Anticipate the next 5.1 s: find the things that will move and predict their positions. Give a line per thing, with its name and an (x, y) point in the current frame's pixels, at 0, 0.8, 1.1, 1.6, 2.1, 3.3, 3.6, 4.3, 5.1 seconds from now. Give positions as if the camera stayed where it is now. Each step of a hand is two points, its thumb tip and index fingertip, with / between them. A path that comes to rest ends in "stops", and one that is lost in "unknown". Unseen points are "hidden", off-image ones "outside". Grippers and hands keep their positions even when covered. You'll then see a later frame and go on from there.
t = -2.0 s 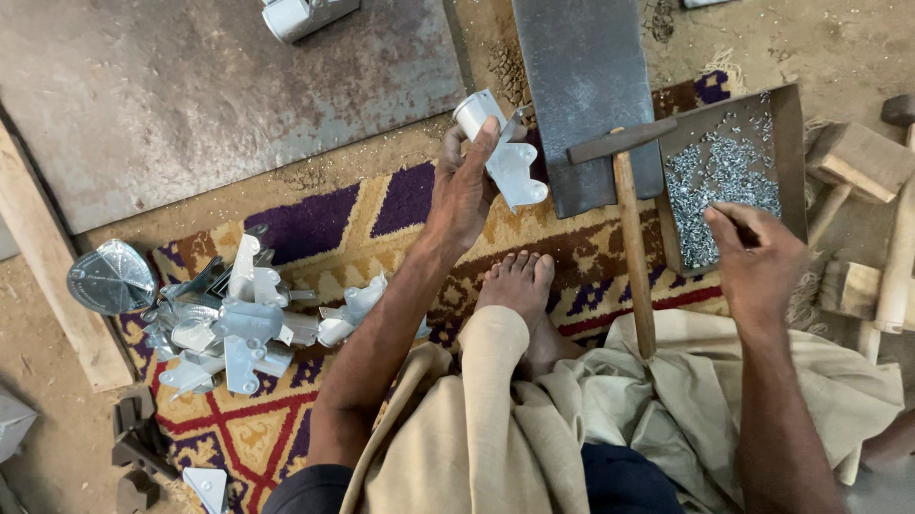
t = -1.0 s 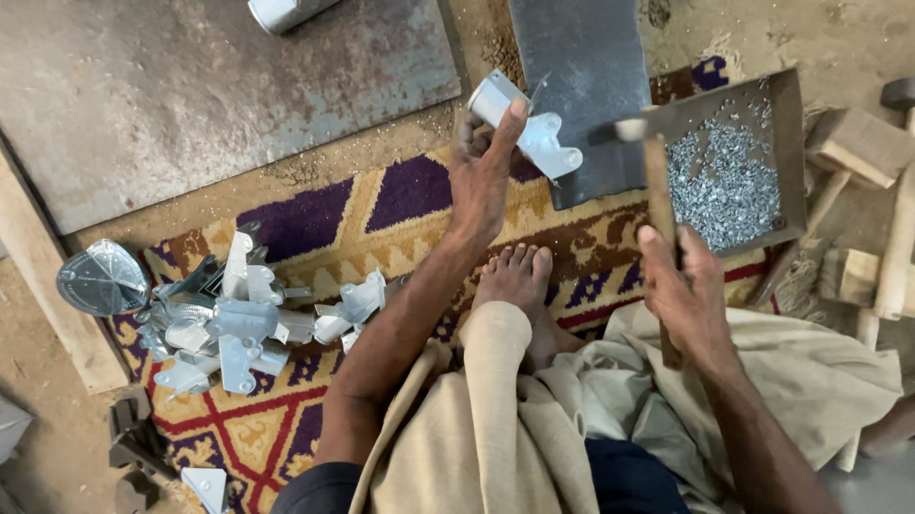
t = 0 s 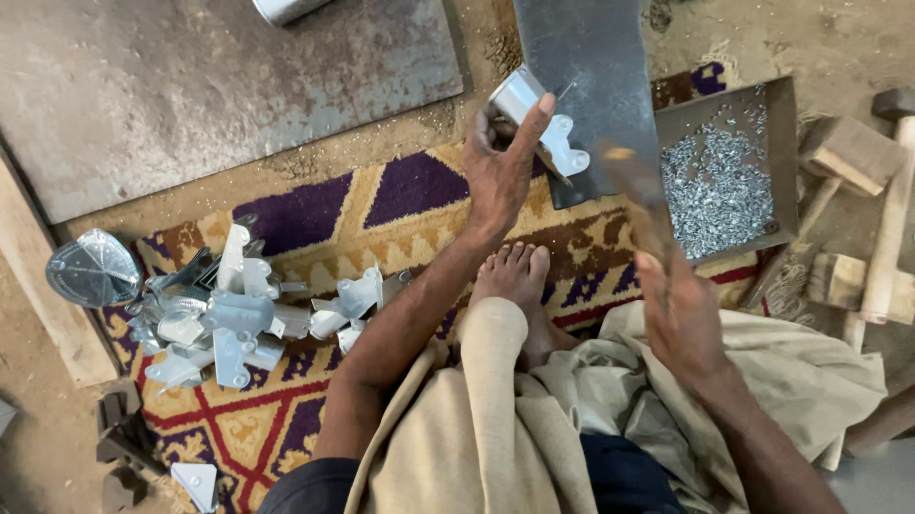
metal hammer with wooden handle: (648, 228) (642, 215) (628, 211) (661, 218) (624, 216) (640, 202) (643, 199) (634, 213) (634, 213)
silver sheet-metal bracket: (540, 124) (540, 123) (539, 120) (541, 122) (542, 121) (314, 42) (293, 8) stops
silver sheet-metal bracket: hidden hidden hidden hidden hidden (404, 301) (404, 301) (402, 295) (449, 189)
left hand: (543, 112)/(518, 113) (547, 108)/(525, 110) (548, 106)/(520, 111) (547, 101)/(512, 99) (550, 101)/(517, 110) (296, 34)/(311, 48) (292, 3)/(299, 6) (419, 307)/(375, 257) (462, 207)/(437, 177)
right hand: (646, 263)/(642, 253) (651, 256)/(642, 258) (639, 251)/(637, 265) (653, 241)/(672, 243) (634, 258)/(639, 264) (634, 220)/(623, 248) (634, 224)/(626, 250) (656, 225)/(656, 222) (720, 233)/(733, 225)

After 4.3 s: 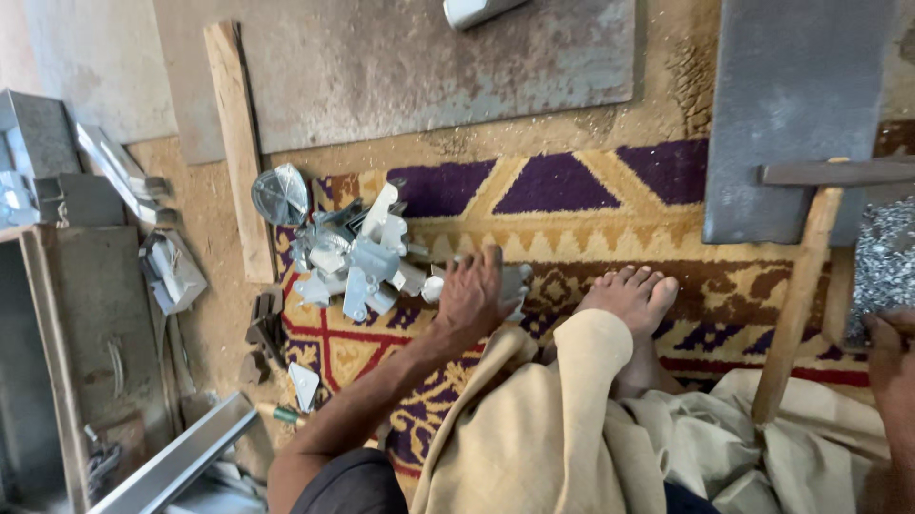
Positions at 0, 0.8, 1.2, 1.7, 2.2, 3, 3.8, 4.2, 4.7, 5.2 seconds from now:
metal hammer with wooden handle: (805, 271) (805, 271) (805, 271) (805, 271) (841, 299) (863, 296) (793, 270) (806, 269) stops
silver sheet-metal bracket: (508, 286) (585, 196) (579, 191) (641, 182) (692, 179) (697, 182) (668, 149) (629, 150) (638, 147) (641, 151)
left hand: (520, 301)/(494, 243) (594, 216)/(576, 181) (589, 210)/(570, 167) (619, 178)/(632, 177) (676, 177)/(677, 180) (691, 178)/(679, 170) (655, 149)/(662, 149) (612, 145)/(623, 143) (618, 142)/(629, 142) (622, 148)/(622, 144)
right hand: (827, 292)/(828, 289) outside (822, 242)/outside (768, 286)/(829, 280) (822, 334)/(794, 361) (804, 335)/(814, 351) (787, 312)/(756, 344) (888, 266)/(902, 258) outside (746, 210)/(760, 199)

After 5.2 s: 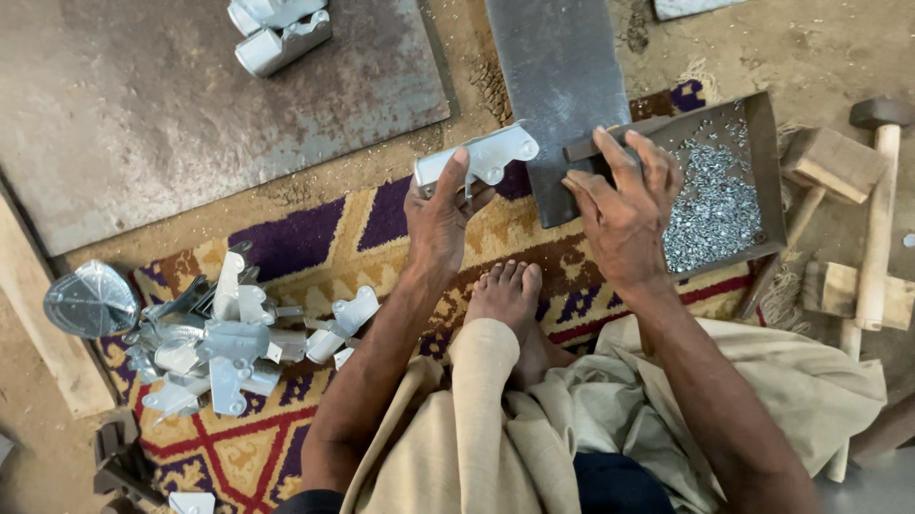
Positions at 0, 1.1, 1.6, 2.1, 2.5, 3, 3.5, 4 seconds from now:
metal hammer with wooden handle: (629, 226) (646, 236) (629, 224) (773, 212) (630, 240) (629, 219) stops
silver sheet-metal bracket: (476, 158) (552, 151) (555, 153) (556, 151) (548, 149) (445, 193) (481, 168) (492, 168)
left hand: (457, 160)/(458, 155) (524, 161)/(511, 159) (534, 158)/(517, 152) (536, 162)/(519, 160) (518, 155)/(510, 150) (394, 145)/(414, 151) (474, 150)/(465, 140) (481, 146)/(480, 149)
right hand: (571, 189)/(578, 178) (648, 272)/(638, 300) (635, 265)/(637, 291) (699, 271)/(676, 286) (631, 260)/(621, 292) (680, 236)/(692, 229) (727, 238)/(735, 225) (616, 189)/(672, 142)

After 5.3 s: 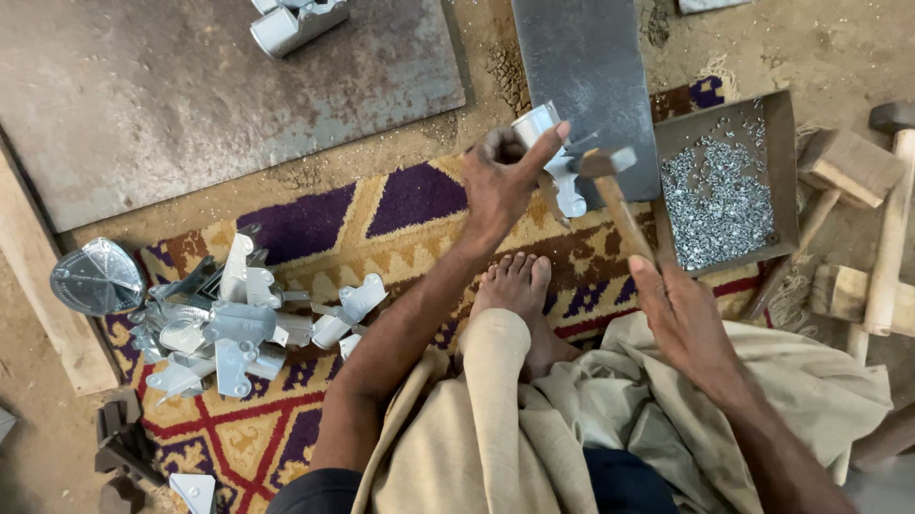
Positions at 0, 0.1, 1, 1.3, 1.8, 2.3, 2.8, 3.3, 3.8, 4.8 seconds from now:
metal hammer with wooden handle: (629, 228) (642, 216) (696, 240) (635, 230) (634, 217) (634, 217) (634, 217) (662, 223) (642, 236) (646, 233)
silver sheet-metal bracket: (552, 158) (554, 159) (555, 158) (549, 160) (471, 151) (494, 147) (494, 140) (525, 138) (531, 136) (536, 134)
left hand: (555, 136)/(531, 150) (558, 137)/(531, 153) (562, 137)/(531, 151) (544, 133)/(522, 140) (453, 133)/(456, 129) (487, 138)/(491, 127) (486, 137)/(491, 128) (521, 131)/(518, 131) (530, 130)/(520, 132) (535, 127)/(523, 127)
right hand: (644, 276)/(648, 263) (654, 271)/(649, 280) (664, 290)/(661, 301) (632, 254)/(626, 288) (691, 248)/(705, 244) (723, 235)/(744, 221) (575, 188)/(628, 127) (655, 253)/(654, 271) (648, 272)/(649, 267) (646, 268)/(644, 277)

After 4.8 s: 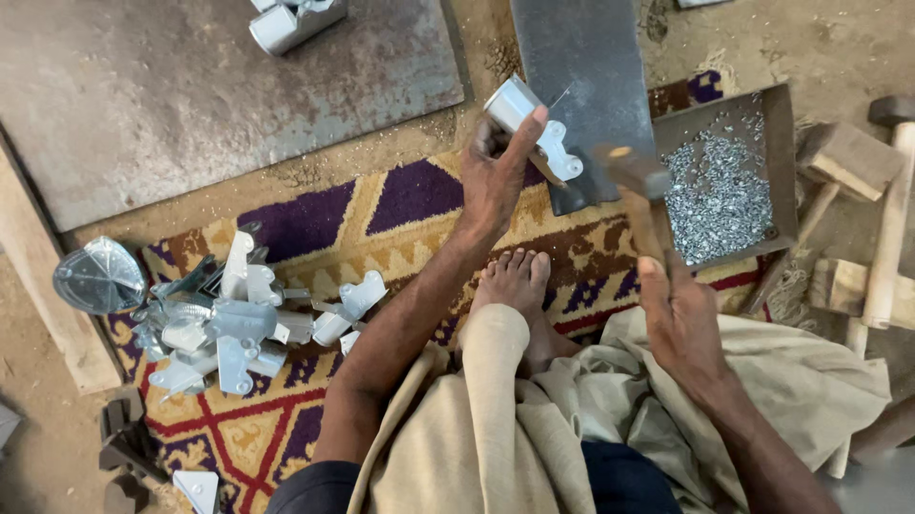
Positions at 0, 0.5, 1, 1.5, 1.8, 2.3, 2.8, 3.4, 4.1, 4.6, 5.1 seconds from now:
metal hammer with wooden handle: (645, 228) (634, 220) (655, 223) (627, 218) (629, 221) (633, 212) (632, 212) (641, 210) (634, 221) stops
silver sheet-metal bracket: (535, 130) (533, 132) (531, 133) (533, 133) (507, 134) (462, 185) (451, 140) (290, 20) hidden hidden (292, 19)
silver sheet-metal bracket: (349, 308) (349, 308) (349, 308) (349, 308) (349, 308) (349, 308) (349, 308) (349, 308) (348, 317) (407, 202) (415, 195)
silver sheet-metal bracket: (350, 341) (350, 341) (350, 341) (350, 341) (350, 341) (350, 341) (350, 341) (350, 341) (394, 315) (431, 266) (431, 266)
left hand: (534, 122)/(522, 123) (534, 117)/(522, 118) (535, 123)/(522, 131) (535, 119)/(521, 121) (492, 129)/(509, 104) (418, 152)/(506, 124) (412, 97)/(454, 107) (299, 1)/outside (403, 316)/(410, 281) (419, 192)/(389, 159) (407, 188)/(393, 193)
right hand: (645, 262)/(644, 271) (641, 258)/(642, 270) (638, 251)/(655, 260) (639, 258)/(642, 275) (628, 239)/(619, 272) (624, 231)/(617, 259) (620, 238)/(615, 263) (631, 228)/(625, 246) (545, 244)/(527, 221) (690, 248)/(708, 221) (637, 173)/(677, 138)

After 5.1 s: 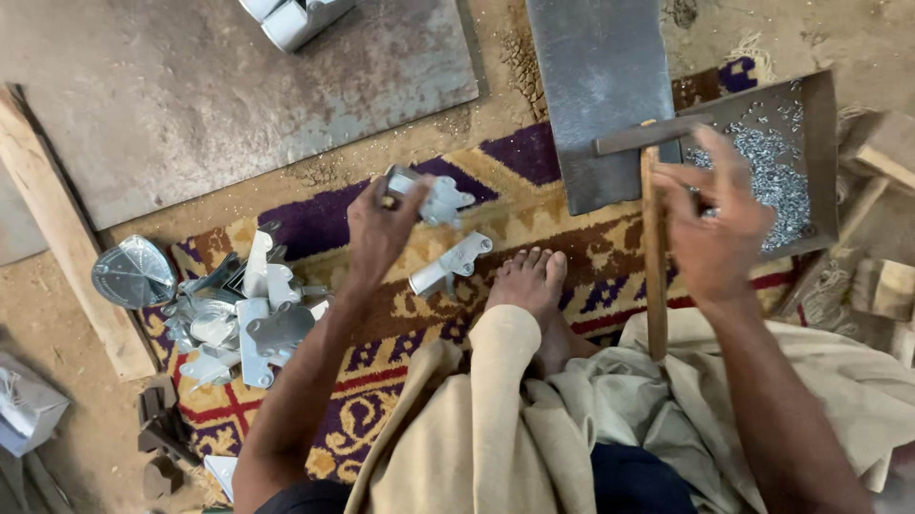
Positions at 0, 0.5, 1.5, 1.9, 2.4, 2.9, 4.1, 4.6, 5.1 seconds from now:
metal hammer with wooden handle: (653, 221) (653, 221) (697, 230) (670, 217) (694, 226) (782, 241) (667, 201) (667, 201) (673, 196)
silver sheet-metal bracket: (427, 196) (447, 187) (556, 161) (555, 162) (549, 170) (546, 155) (503, 145) (512, 134) (539, 131)
left hand: (423, 184)/(410, 189) (459, 200)/(438, 173) (541, 164)/(534, 153) (547, 160)/(537, 149) (548, 159)/(539, 150) (539, 147)/(528, 136) (496, 137)/(493, 127) (495, 134)/(490, 128) (515, 141)/(517, 142)
right hand: (661, 169)/(705, 132) (630, 243)/(686, 221) (702, 282)/(683, 308) (682, 279)/(675, 285) (682, 269)/(682, 283) (693, 272)/(681, 267) (759, 230)/(758, 232) (624, 171)/(629, 163) (652, 231)/(695, 220)

